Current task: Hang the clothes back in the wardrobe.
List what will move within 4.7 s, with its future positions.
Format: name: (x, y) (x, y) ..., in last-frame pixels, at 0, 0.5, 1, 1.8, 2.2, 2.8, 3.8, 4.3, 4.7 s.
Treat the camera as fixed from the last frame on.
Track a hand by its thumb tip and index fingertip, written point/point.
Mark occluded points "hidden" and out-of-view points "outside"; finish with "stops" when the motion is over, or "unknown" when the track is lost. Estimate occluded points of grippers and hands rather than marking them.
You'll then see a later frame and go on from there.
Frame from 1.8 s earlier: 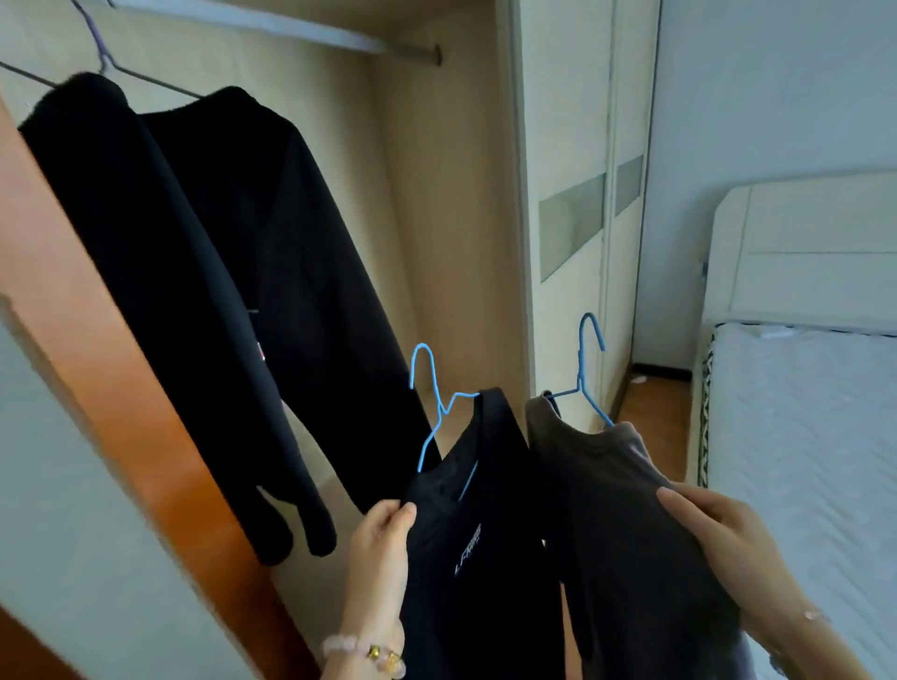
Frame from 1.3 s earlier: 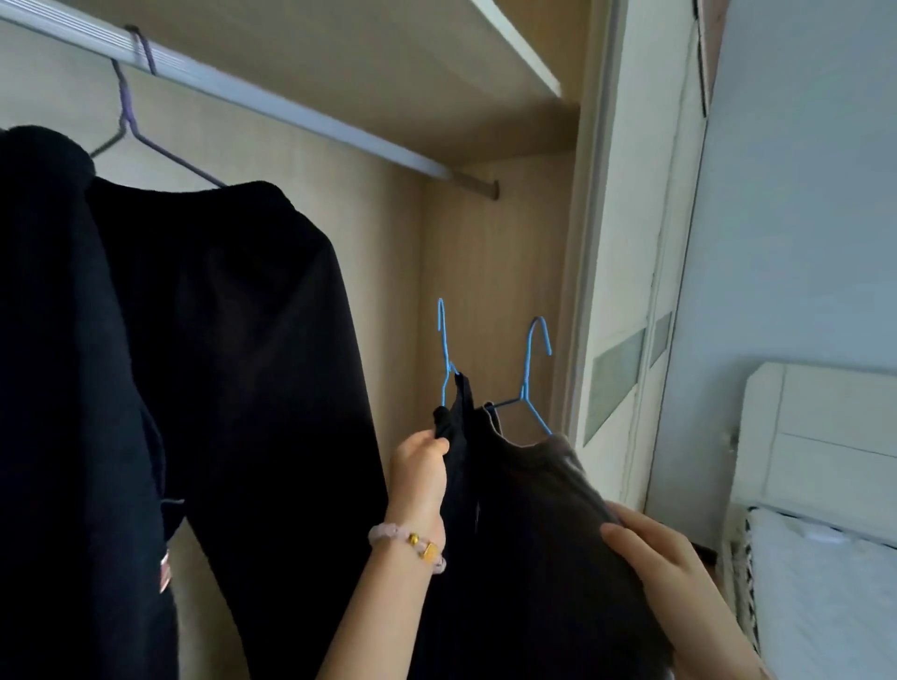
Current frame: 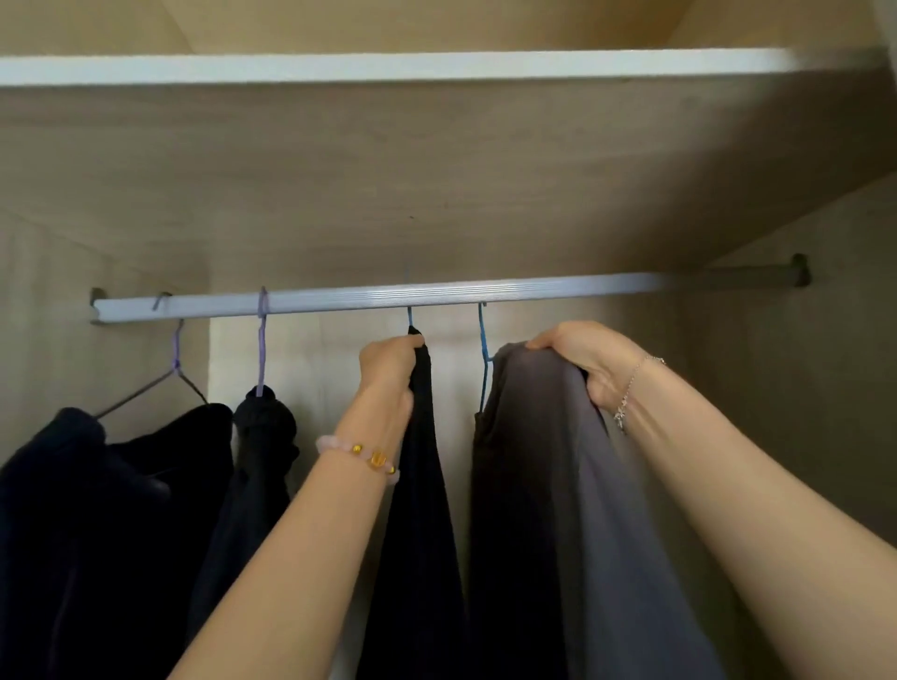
black long-sleeve shirt on blue hanger: (418, 533) (354, 545) (340, 536) (422, 513) (503, 511) (536, 522) (503, 509) (510, 519) (509, 531)
gray sweatshirt on blue hanger: (568, 519) (457, 535) (459, 521) (646, 524) (675, 526) (675, 532) (662, 457) stops
black pants with white drawstring on purple hanger: (249, 498) (249, 498) (249, 498) (249, 498) (249, 498) (249, 498) (254, 547) (341, 543) (371, 546)
left hand: (427, 348)/(429, 352) (382, 387)/(387, 385) (383, 398)/(367, 369) (410, 408)/(431, 394) (492, 404)/(511, 391) (528, 381)/(511, 348) (278, 455)/(287, 403) (363, 458)/(376, 403) (372, 454)/(381, 403)
right hand: (524, 348)/(524, 357) (480, 423)/(475, 447) (456, 389)/(462, 368) (702, 388)/(691, 377) (709, 385)/(707, 377) (697, 383)/(699, 378) (505, 397)/(501, 367) (530, 410)/(499, 397) (520, 405)/(494, 393)

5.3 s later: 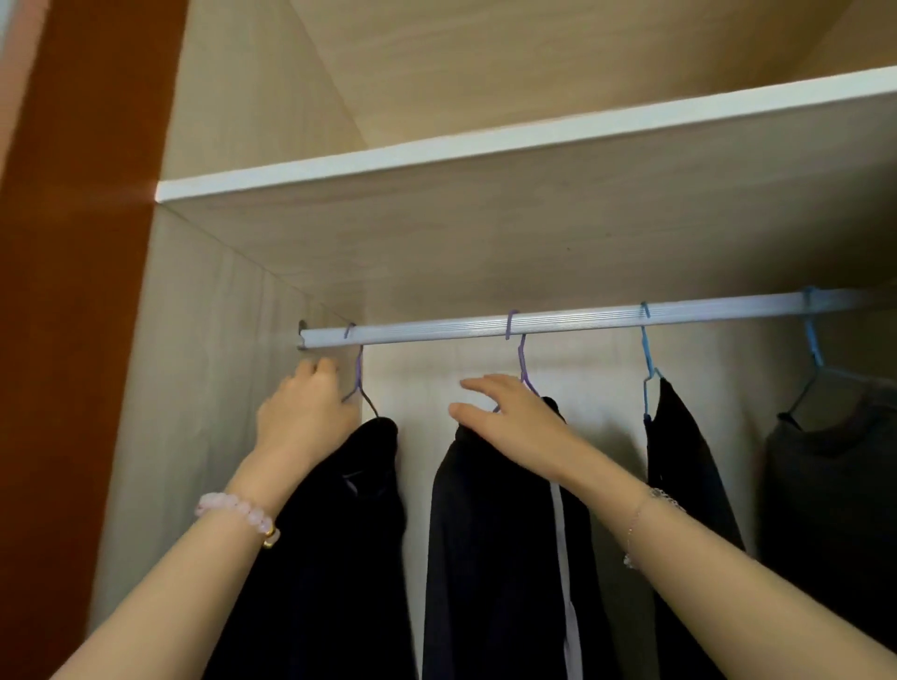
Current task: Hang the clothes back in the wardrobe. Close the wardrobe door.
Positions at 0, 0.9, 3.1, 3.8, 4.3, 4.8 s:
black pants with white drawstring on purple hanger: (505, 554) (530, 558) outside outside hidden hidden
navy sweatpants on purple hanger: (329, 561) (364, 555) hidden outside outside hidden
left hand: (345, 402)/(329, 376) (338, 440)/(349, 448) unknown
right hand: (447, 403)/(452, 383) (485, 432)/(486, 436) outside outside outside outside

